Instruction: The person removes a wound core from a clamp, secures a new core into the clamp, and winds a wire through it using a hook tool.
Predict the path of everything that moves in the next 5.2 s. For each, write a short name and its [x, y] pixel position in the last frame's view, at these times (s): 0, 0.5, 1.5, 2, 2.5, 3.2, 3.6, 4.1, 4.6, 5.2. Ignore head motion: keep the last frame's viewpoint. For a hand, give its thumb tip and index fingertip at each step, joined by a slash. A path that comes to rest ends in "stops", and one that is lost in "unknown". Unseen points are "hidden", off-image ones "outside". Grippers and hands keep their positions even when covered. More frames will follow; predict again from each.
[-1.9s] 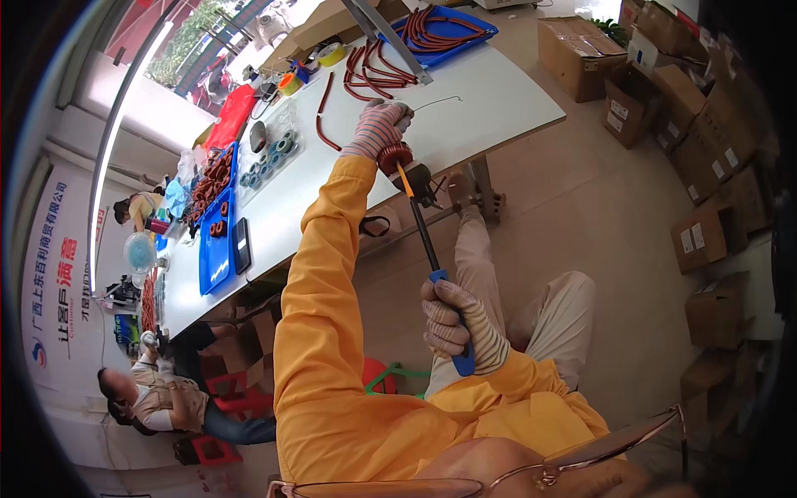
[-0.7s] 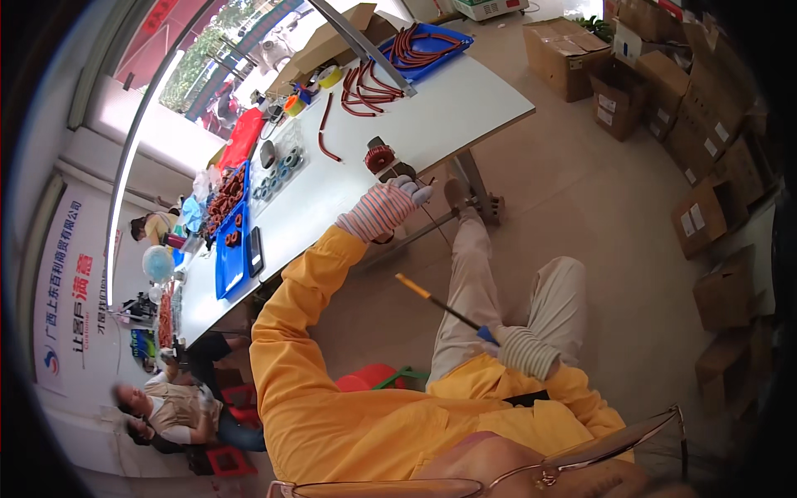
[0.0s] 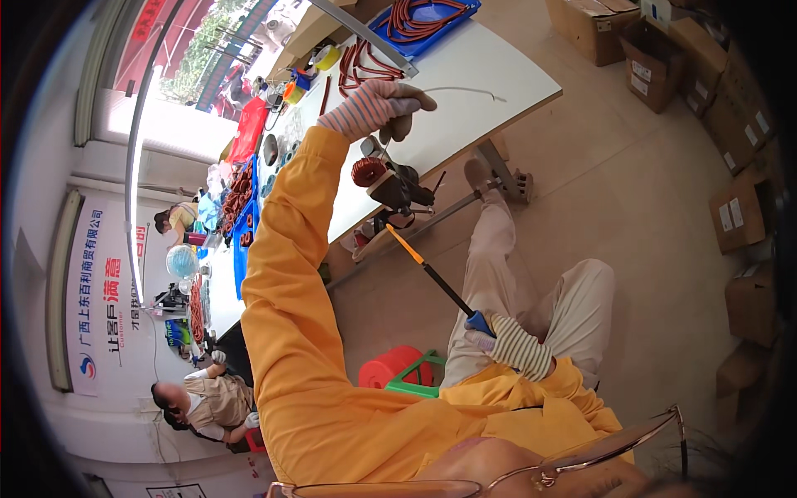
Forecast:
blue-handled hook tool: [448, 291] [424, 261] [492, 316] [434, 296] [409, 248] [471, 308] [502, 258] [438, 93] [410, 106] [410, 106]
left hand: [419, 105]/[430, 108] [376, 105]/[381, 99] [399, 187]/[417, 183] [415, 128]/[424, 125] [371, 131]/[376, 125] [376, 185]/[355, 149] [402, 168]/[392, 152] [421, 160]/[396, 160] [421, 146]/[399, 148] [424, 137]/[405, 133]
right hand: [468, 333]/[470, 327] [432, 300]/[433, 300] [505, 358]/[508, 354] [466, 329]/[460, 334] [409, 278]/[412, 283] [491, 350]/[482, 359] [530, 289]/[540, 273] [471, 107]/[476, 89] [469, 163]/[467, 161] [446, 187]/[450, 167]

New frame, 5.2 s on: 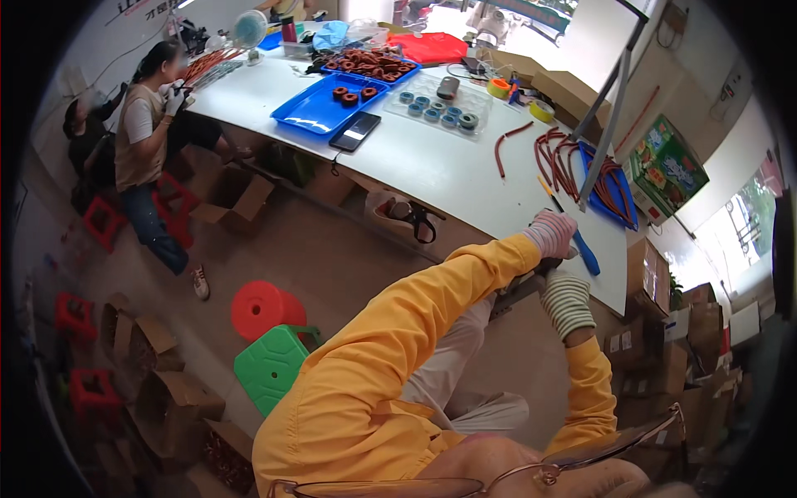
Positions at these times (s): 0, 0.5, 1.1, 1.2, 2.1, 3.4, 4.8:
red wire-wound toroidal core: hidden [544, 236] [483, 289] [456, 260] [340, 110] stops
bare gray-green ring core: hidden hidden hidden hidden hidden [385, 93] [545, 224]
left hand: [571, 253]/[561, 234] [558, 206]/[545, 223] [496, 266]/[489, 277] [462, 236]/[460, 250] [336, 112]/[324, 113] [395, 91]/[390, 90] [550, 231]/[556, 225]
right hand: [541, 283]/[550, 276] [558, 285]/[551, 274] [560, 264]/[540, 273] [598, 247]/[582, 249] [566, 247]/[566, 249] [560, 240]/[561, 246] [525, 274]/[539, 254]

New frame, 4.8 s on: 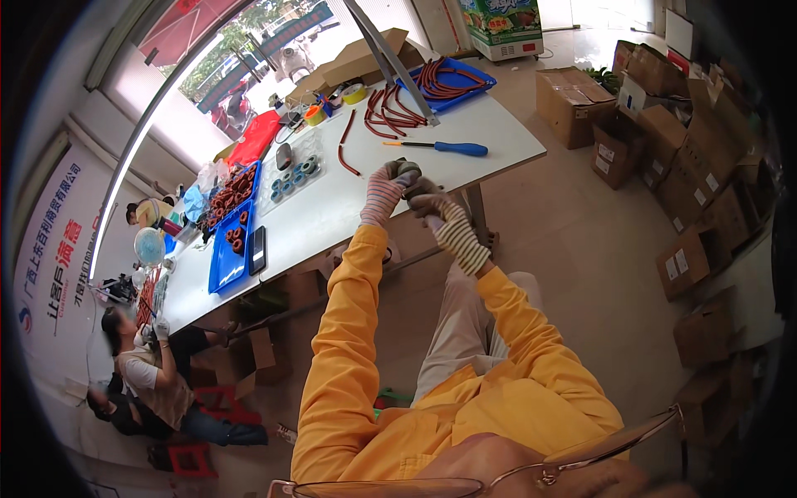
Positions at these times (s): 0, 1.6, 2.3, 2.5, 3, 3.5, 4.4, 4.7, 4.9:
left hand: [412, 174]/[412, 165] [413, 176]/[415, 169] [414, 181]/[414, 169] [414, 181]/[415, 170] [414, 181]/[413, 170] [438, 234]/[440, 227] [437, 217]/[446, 221] [439, 212]/[444, 222] [444, 216]/[445, 228]
right hand: [427, 220]/[418, 198] [443, 221]/[442, 203] [432, 226]/[436, 224] [447, 206]/[449, 203] [440, 215]/[431, 212] [441, 224]/[445, 201] [445, 195]/[445, 177] [448, 193]/[442, 177] [447, 194]/[435, 180]

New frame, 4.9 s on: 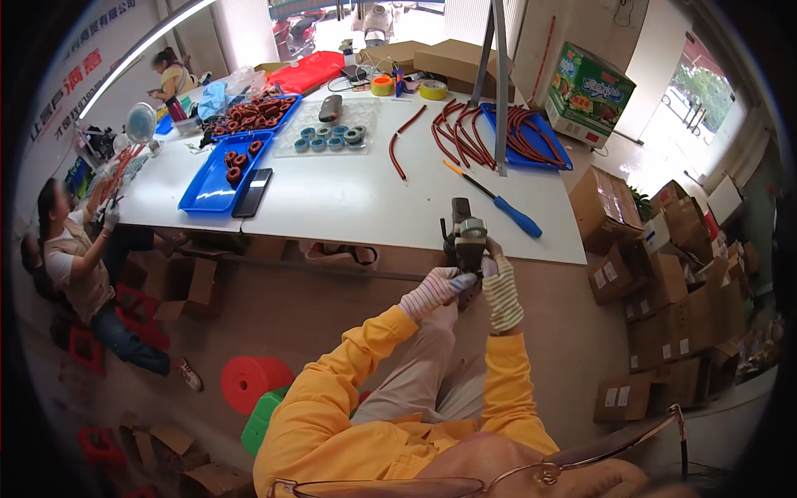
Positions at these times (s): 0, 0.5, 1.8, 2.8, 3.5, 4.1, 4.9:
blue-handled hook tool: [493, 197] [493, 197] [493, 197] [493, 197] [492, 195] [516, 202] [514, 371]
wire with red-sleeved ends: [396, 133] [396, 134] [358, 362] [408, 293] [351, 285] [365, 364] [426, 360]
left hand: [473, 276]/[466, 286] [393, 176]/[404, 164] [280, 362]/[290, 362] [409, 339]/[415, 315] [356, 292]/[362, 285] [364, 336]/[383, 336] [429, 340]/[452, 357]
right hand: [487, 255]/[483, 235] [486, 262]/[480, 244] [373, 297]/[363, 288] [391, 250]/[379, 244] [509, 210]/[518, 198] [512, 225]/[517, 215] [539, 364]/[535, 349]

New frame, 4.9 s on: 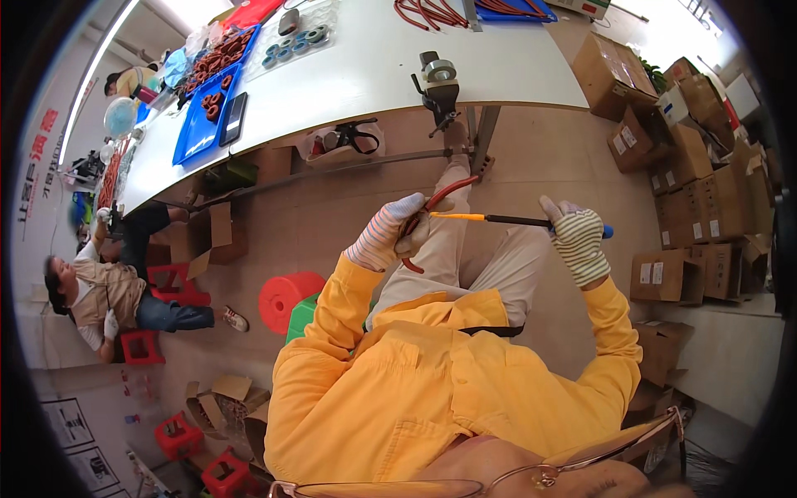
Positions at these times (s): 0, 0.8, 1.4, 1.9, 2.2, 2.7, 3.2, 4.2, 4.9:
blue-handled hook tool: [523, 220] [548, 173] [596, 146] [527, 212] [494, 184] [503, 131] outside [445, 229] [462, 244]
wire with red-sleeved ends: [420, 214] [453, 209] [513, 186] [354, 188] [390, 131] [318, 93] [298, 60] [398, 63] [470, 117]
left hand: [415, 190]/[449, 209] [464, 214]/[461, 202] [528, 207]/[515, 193] [329, 222]/[309, 221] [359, 135]/[336, 140] [226, 145]/[230, 158] [280, 137]/[284, 145] [345, 74]/[341, 83] [411, 57]/[422, 74]
right hand: [554, 216]/[545, 198] [578, 155]/[579, 137] [615, 106]/[619, 107] [543, 197]/[544, 191] [467, 218]/[454, 212] [495, 143]/[493, 132] [395, 20]/[401, 15] [455, 201]/[456, 189] [489, 215]/[500, 209]

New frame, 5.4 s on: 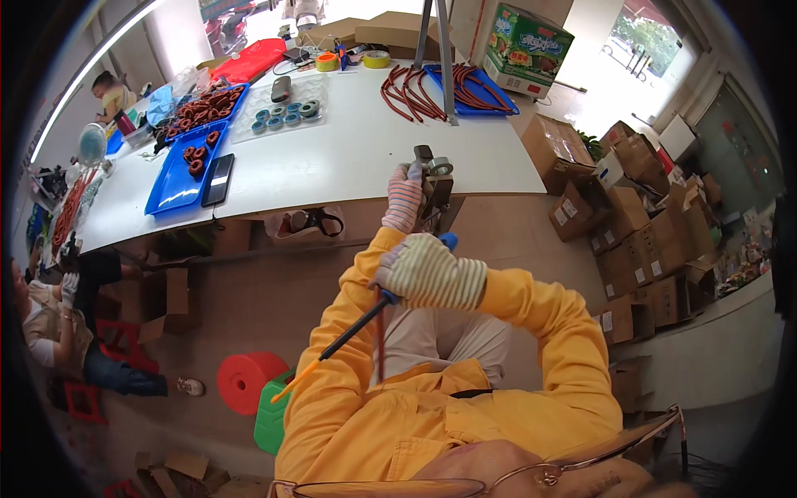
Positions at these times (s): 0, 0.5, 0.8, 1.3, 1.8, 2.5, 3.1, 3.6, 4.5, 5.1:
blue-handled hook tool: [359, 325] [297, 169] [350, 138] [414, 105] [490, 232] [478, 218] [478, 285] [509, 353] [490, 235] [469, 247]
wire with red-sleeved ends: [405, 243] [364, 161] [395, 139] [432, 153] [428, 151] [431, 148] [444, 196] [455, 241] [394, 162] [412, 156]
left hand: [417, 160]/[423, 168] [423, 192]/[432, 188] [429, 182]/[430, 183] [430, 184]/[426, 173] [427, 184]/[421, 171] [423, 184]/[418, 173] [424, 178]/[416, 164] [439, 184]/[421, 165] [364, 145]/[373, 137] [415, 146]/[415, 141]
right hand: [386, 286]/[387, 278] [320, 149]/[323, 145] [381, 126]/[381, 124] [434, 115]/[437, 112] [503, 253]/[492, 228] [499, 224]/[468, 221] [499, 303]/[469, 293] [527, 373]/[507, 372] [509, 248]/[490, 245] [477, 277]/[462, 268]

